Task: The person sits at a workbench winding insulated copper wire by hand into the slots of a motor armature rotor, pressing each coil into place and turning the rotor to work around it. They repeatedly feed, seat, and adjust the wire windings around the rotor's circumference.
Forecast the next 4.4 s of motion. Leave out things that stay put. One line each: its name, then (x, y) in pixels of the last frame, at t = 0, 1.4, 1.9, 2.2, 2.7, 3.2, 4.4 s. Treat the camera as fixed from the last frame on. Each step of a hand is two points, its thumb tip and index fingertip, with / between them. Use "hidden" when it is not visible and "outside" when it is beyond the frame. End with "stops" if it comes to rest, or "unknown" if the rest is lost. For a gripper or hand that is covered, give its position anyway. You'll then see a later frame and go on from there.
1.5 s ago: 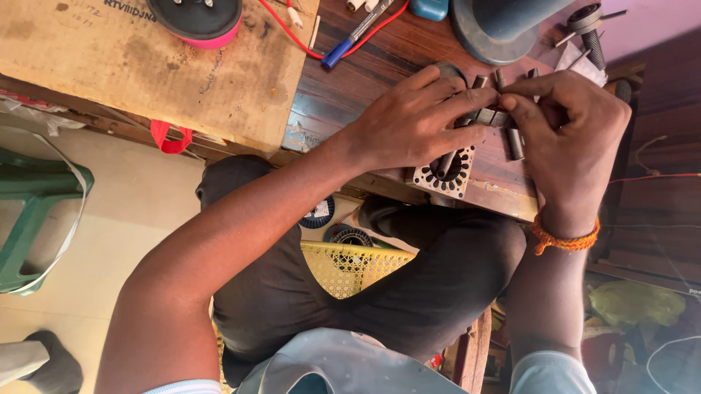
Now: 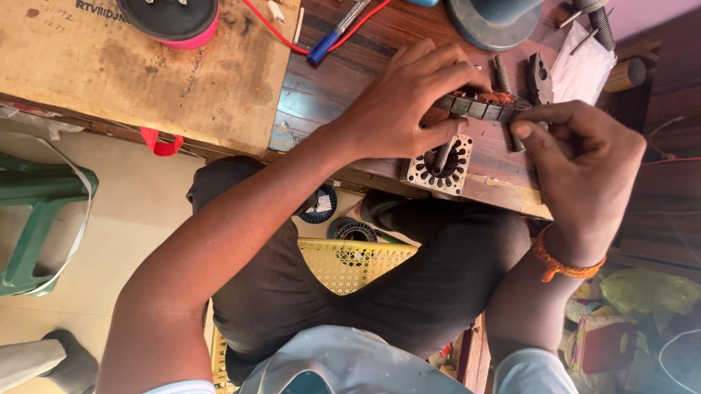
left hand: (457, 128)/(480, 87) (452, 128)/(469, 124) (463, 128)/(459, 117) (466, 126)/(461, 114) (467, 140)/(486, 111) (480, 147)/(502, 99) (472, 107)/(519, 92)
right hand: (517, 122)/(527, 115) (474, 161)/(481, 154) (498, 136)/(503, 131) (518, 91)/(531, 89) (510, 85)/(521, 84) (511, 110)/(523, 112) (510, 62)/(524, 60)

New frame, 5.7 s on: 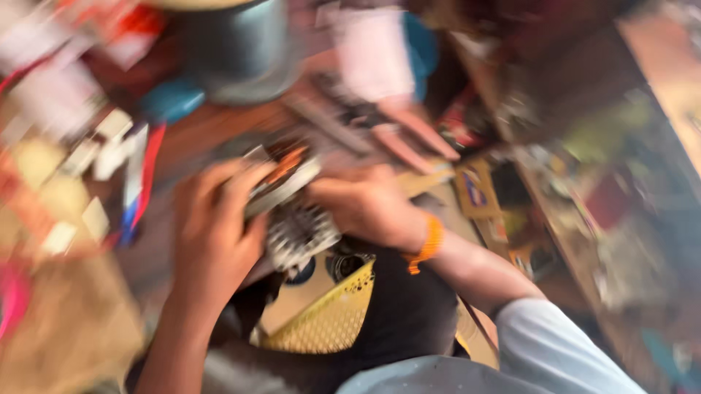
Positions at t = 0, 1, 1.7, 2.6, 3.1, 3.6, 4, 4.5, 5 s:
motor armature rotor with copper windings: (280, 178) (224, 181) (280, 171) (281, 159) (279, 163) (286, 160) stops
left hand: (262, 209)/(266, 165) (233, 240)/(230, 225) (311, 237)/(328, 224) (305, 202)/(307, 190) (310, 199)/(300, 201) (317, 199)/(304, 210) (329, 211)/(320, 212) (320, 216)/(326, 202) (296, 182)/(280, 140)
right hand: (329, 210)/(323, 208) (284, 259)/(278, 233) (347, 218)/(341, 204) (351, 209)/(346, 209) (295, 162)/(294, 149) (287, 128)/(282, 123) (278, 127)/(277, 120) (299, 75)/(303, 67) (348, 64)/(360, 68)

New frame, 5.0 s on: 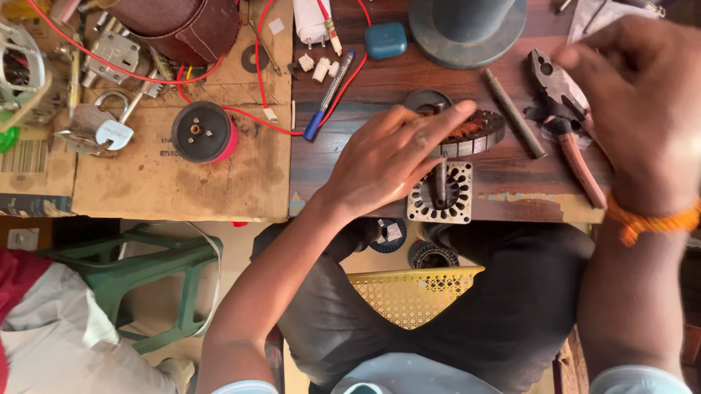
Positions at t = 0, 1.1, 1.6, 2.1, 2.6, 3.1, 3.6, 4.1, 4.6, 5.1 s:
motor armature rotor with copper windings: (451, 131) (457, 125) (462, 119) (457, 120) (449, 129) (452, 126) (456, 128) (462, 120) (467, 118) (468, 118)
left hand: (445, 157)/(466, 105) (438, 150)/(462, 155) (465, 169)/(472, 167) (460, 158)/(481, 153) (449, 161)/(464, 179) (452, 156)/(439, 83) (448, 165)/(470, 117) (463, 156)/(471, 135) (467, 155)/(480, 129) (465, 138)/(467, 129)
right hand: (565, 61)/(576, 69) (464, 233)/(456, 224) (491, 219)/(490, 211) (477, 91)/(478, 86) (482, 74)/(487, 69) (523, 117)/(529, 106) (479, 173)/(472, 165) (518, 209)/(513, 194) (498, 203)/(489, 191) (483, 77)/(477, 67)

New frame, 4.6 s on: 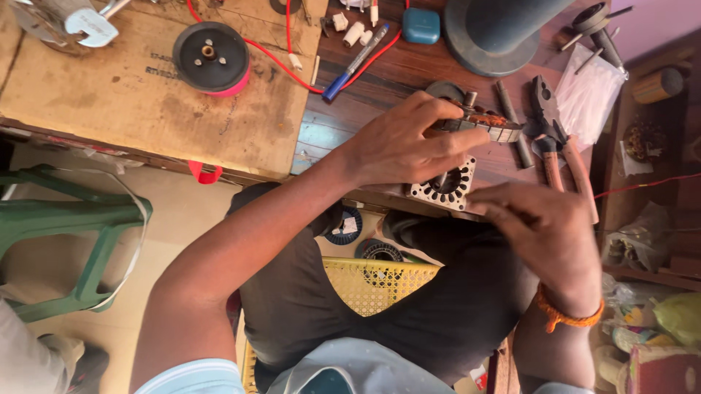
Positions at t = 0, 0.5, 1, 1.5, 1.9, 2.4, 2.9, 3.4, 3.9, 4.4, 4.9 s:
left hand: (458, 159)/(481, 135) (461, 142)/(467, 134) (448, 162)/(448, 151) (430, 163)/(436, 151) (440, 163)/(438, 149) (443, 161)/(446, 150) (460, 157)/(477, 140) (452, 144)/(461, 131) (464, 149)/(464, 135) (446, 170)/(442, 159) (453, 172)/(453, 166)
right hand: (480, 206)/(475, 193) (493, 89)/(491, 79) (483, 97)/(485, 91) (524, 84)/(526, 80) (516, 160)/(517, 148) (463, 188)/(458, 182) (477, 206)/(471, 194) (492, 125)/(502, 123) (498, 97)/(500, 85) (533, 92)/(542, 88) (513, 165)/(518, 154)

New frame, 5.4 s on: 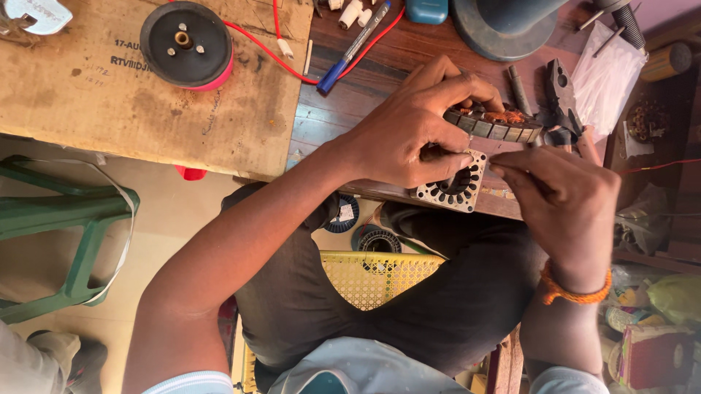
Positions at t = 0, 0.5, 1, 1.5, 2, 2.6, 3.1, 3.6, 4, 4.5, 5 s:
left hand: (463, 165)/(462, 158) (479, 157)/(496, 131) (470, 141)/(490, 115) (470, 138)/(464, 126) (464, 157)/(455, 146) (465, 169)/(465, 156) (472, 151)/(500, 124) (470, 140)/(493, 116) (465, 144)/(456, 131) (457, 161)/(480, 150) (460, 167)/(464, 157)
right hand: (502, 164)/(501, 162) (471, 184)/(470, 176) (532, 171)/(534, 159) (516, 74)/(518, 66) (568, 85)/(574, 80) (494, 164)/(496, 154) (492, 184)/(490, 171) (513, 106)/(522, 101) (527, 66)/(531, 59) (567, 140)/(572, 133) (480, 161)/(483, 158)

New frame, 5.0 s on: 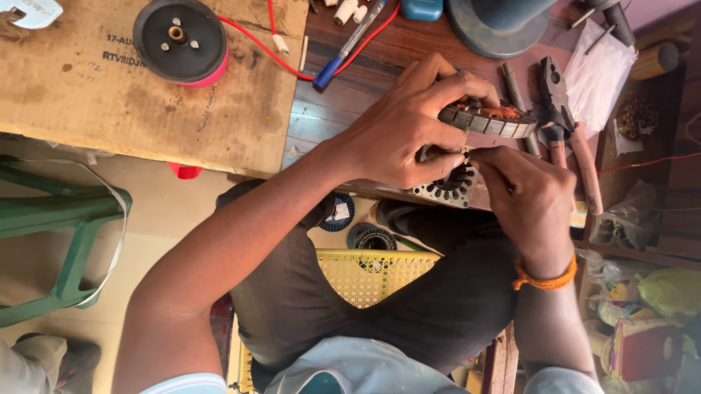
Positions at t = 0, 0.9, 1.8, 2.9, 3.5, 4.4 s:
left hand: (456, 163)/(459, 153) (461, 134)/(480, 110) (451, 154)/(454, 138) (449, 164)/(450, 153) (458, 140)/(460, 131) (470, 166)/(494, 119)
right hand: (475, 158)/(478, 155) (522, 138)/(525, 133) (518, 80)/(524, 75) (459, 175)/(459, 168) (511, 154)/(515, 155) (505, 124)/(513, 115)

